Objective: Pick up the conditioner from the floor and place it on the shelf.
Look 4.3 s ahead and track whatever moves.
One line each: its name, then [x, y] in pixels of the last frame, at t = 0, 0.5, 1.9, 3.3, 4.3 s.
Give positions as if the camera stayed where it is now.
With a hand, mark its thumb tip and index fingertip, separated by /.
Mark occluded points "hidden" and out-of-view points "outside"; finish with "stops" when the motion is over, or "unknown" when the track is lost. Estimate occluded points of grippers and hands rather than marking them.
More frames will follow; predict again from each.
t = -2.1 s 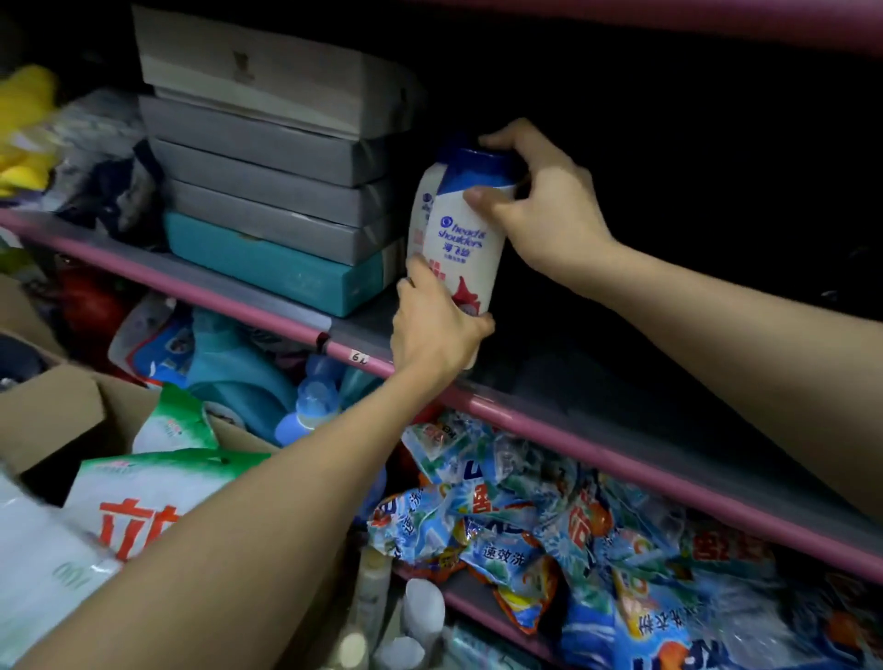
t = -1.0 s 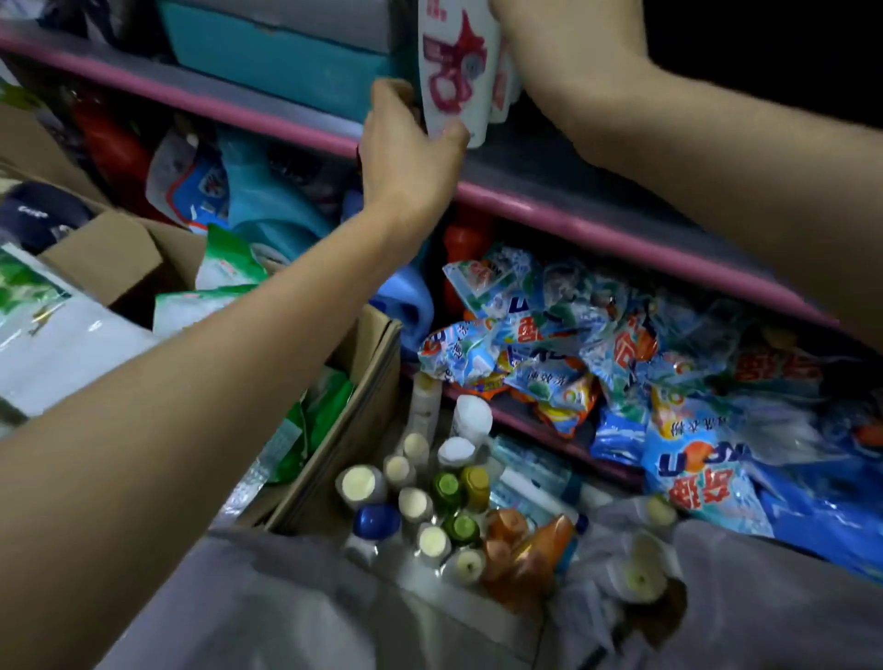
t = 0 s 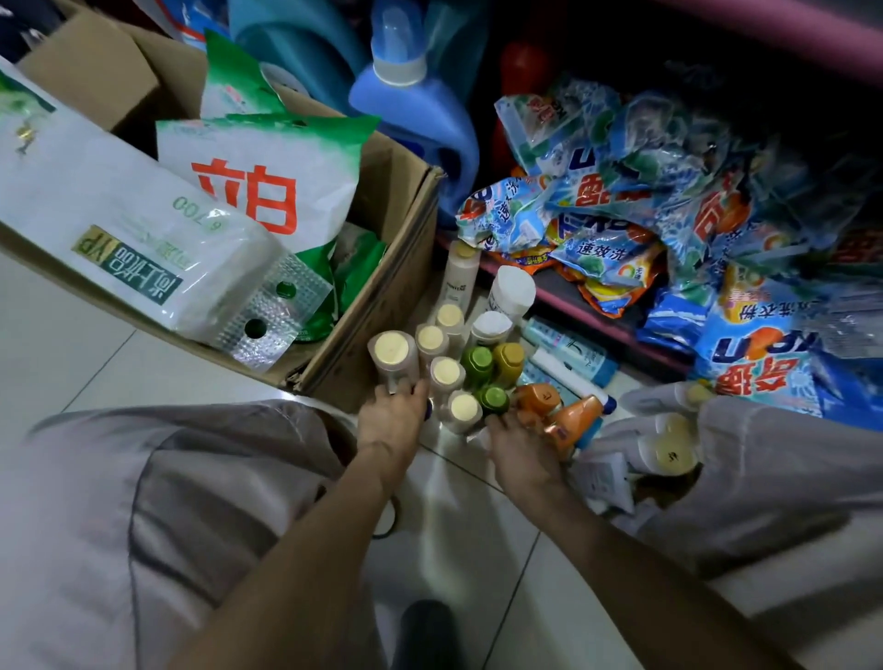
Head & Shoulders shampoo bottle: [411, 412] [422, 490] hidden hidden outside
white and yellow Pantene bottle: [601, 414] [637, 413] outside stops
left hand: [403, 409]/[418, 378] [421, 463]/[405, 427] unknown
right hand: [502, 439]/[489, 414] [730, 370]/[723, 380] unknown

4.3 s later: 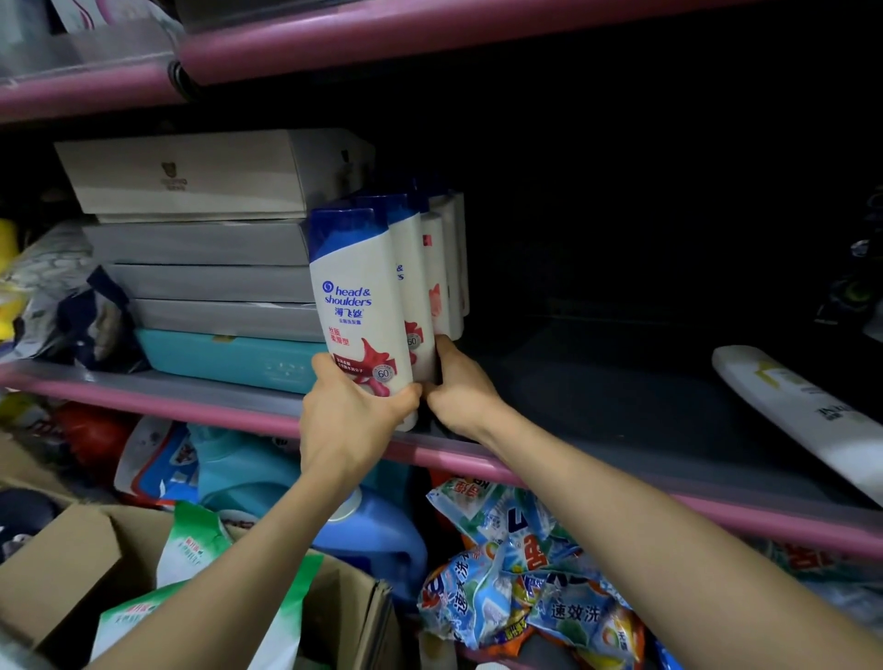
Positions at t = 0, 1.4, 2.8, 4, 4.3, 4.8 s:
Head & Shoulders shampoo bottle: [415, 290] hidden hidden [429, 303] [429, 303] hidden
white and yellow Pantene bottle: [807, 414] [807, 414] [807, 414] [734, 361] [686, 352] [470, 336]
left hand: [417, 382]/[354, 371] [350, 408]/[363, 362] [371, 427]/[382, 402] [763, 432]/[668, 351] [713, 431]/[641, 383] [499, 417]/[440, 413]
right hand: [422, 383]/[419, 343] [361, 385]/[389, 363] [556, 381]/[569, 335] [787, 356]/[739, 360] [655, 392]/[672, 333] [439, 361]/[477, 326]

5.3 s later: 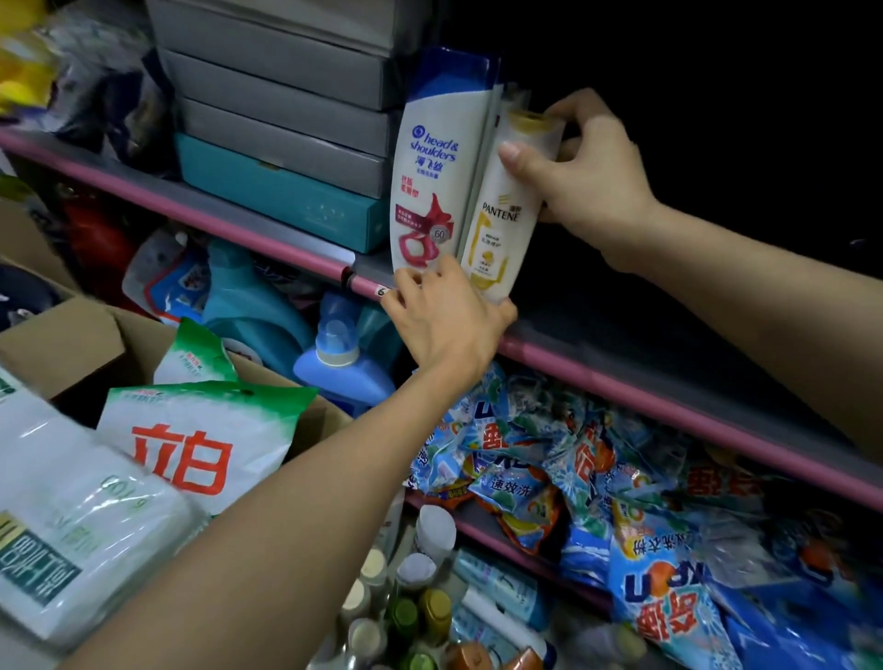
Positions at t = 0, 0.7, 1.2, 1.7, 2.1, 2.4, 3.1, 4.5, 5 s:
white and yellow Pantene bottle: [508, 207] [533, 166] stops
white and yellow Pantene bottle: hidden [367, 653] [367, 653] [364, 668] outside outside outside [621, 577] [781, 501]
white and yellow Pantene bottle: hidden outside outside outside outside outside outside [760, 403] [764, 366]
left hand: [506, 296]/[455, 276] [432, 469]/[435, 447] outside/[382, 623] [350, 668]/[364, 639] outside/[408, 639] outside outside [554, 540]/[548, 495] [816, 354]/[691, 301]
right hand: [501, 145]/[539, 119] [509, 328]/[529, 318] outside/[386, 657] outside/[383, 656] outside outside outside outside/[854, 429] [728, 434]/[714, 367]

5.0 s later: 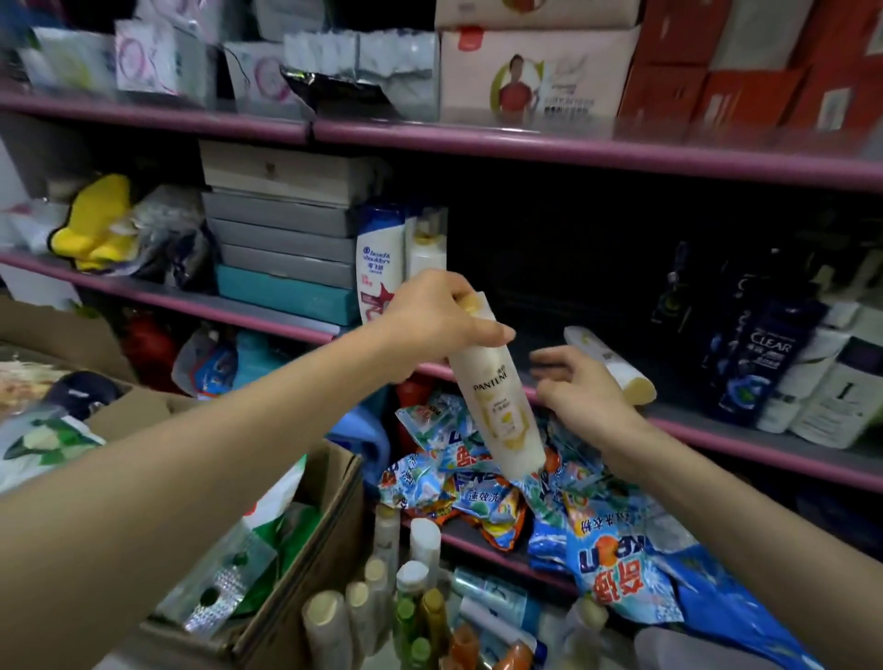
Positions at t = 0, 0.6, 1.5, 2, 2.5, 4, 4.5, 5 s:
white and yellow Pantene bottle: [428, 257] [428, 257] [425, 286] [399, 284] [411, 286] [421, 287] [418, 286] [410, 286]
white and yellow Pantene bottle: [493, 387] [394, 335] [371, 306] [418, 312] [484, 286] [437, 232] stops
white and yellow Pantene bottle: [610, 365] [610, 365] [610, 365] [610, 365] [610, 365] [610, 365] [610, 365] [584, 347]
left hand: [515, 331]/[478, 318] [407, 343]/[417, 344] [385, 316]/[390, 312] [425, 313]/[435, 320] [424, 325]/[400, 323] [439, 341]/[406, 330] [436, 339]/[402, 331] [480, 339]/[474, 329]
right hand: [531, 386]/[526, 354] [394, 346]/[400, 343] [404, 317]/[415, 298] [443, 286]/[423, 313] [475, 287]/[481, 285] [432, 332]/[428, 315] [432, 333]/[428, 316] [566, 373]/[572, 326]

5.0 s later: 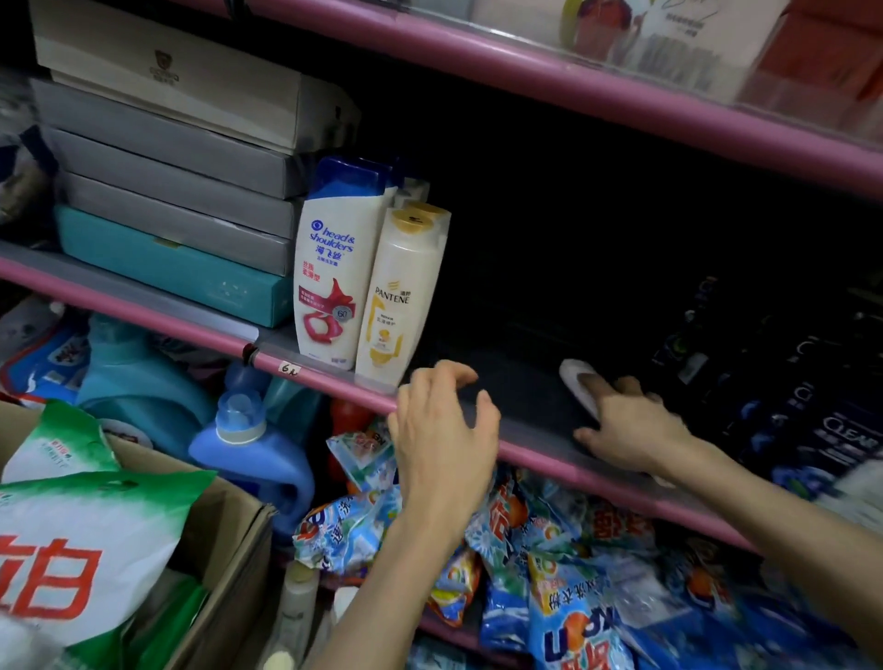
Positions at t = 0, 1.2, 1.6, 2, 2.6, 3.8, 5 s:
white and yellow Pantene bottle: [600, 401] [573, 431] [549, 432] [533, 398] [484, 315] [449, 212] hidden
left hand: [485, 391]/[475, 372] [556, 503]/[502, 453] [546, 504]/[490, 455] [554, 477]/[506, 430] [409, 375]/[354, 349] [413, 371]/[362, 350] [365, 381]/[331, 370]
right hand: [574, 433]/[582, 369] [607, 324]/[532, 373] [580, 316]/[512, 369] [491, 441]/[482, 419] [463, 330]/[476, 317] [420, 333]/[421, 319] [443, 331]/[458, 310]

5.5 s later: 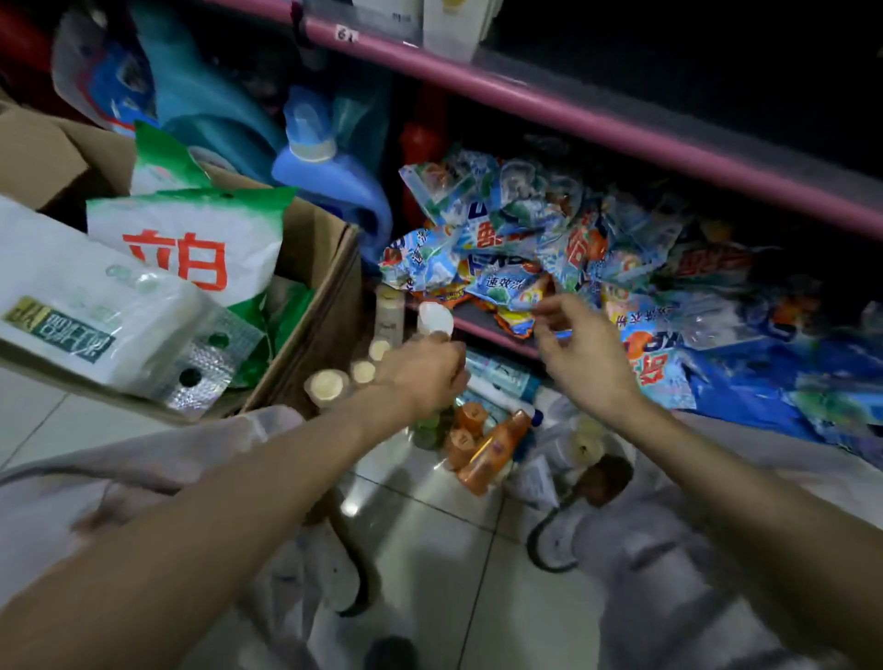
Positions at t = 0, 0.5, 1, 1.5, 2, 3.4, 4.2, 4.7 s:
white Pantene conditioner tube: hidden hidden hidden [512, 491] [554, 274] [740, 50] stops
large white and blue Pantene bottle: hidden hidden [566, 454] [562, 481] [656, 399] [656, 281] [671, 37] outside
left hand: [469, 367]/[456, 361] [544, 464]/[581, 449] [531, 483]/[542, 476] [506, 464]/[513, 454] [449, 232]/[461, 254] [551, 350]/[558, 243] [588, 215]/[541, 125] outside
right hand: [540, 323]/[533, 307] [584, 456]/[573, 423] [580, 458]/[573, 427] [573, 481]/[585, 440] [741, 389]/[761, 397] [862, 218]/[746, 234] [594, 59]/[602, 56] outside

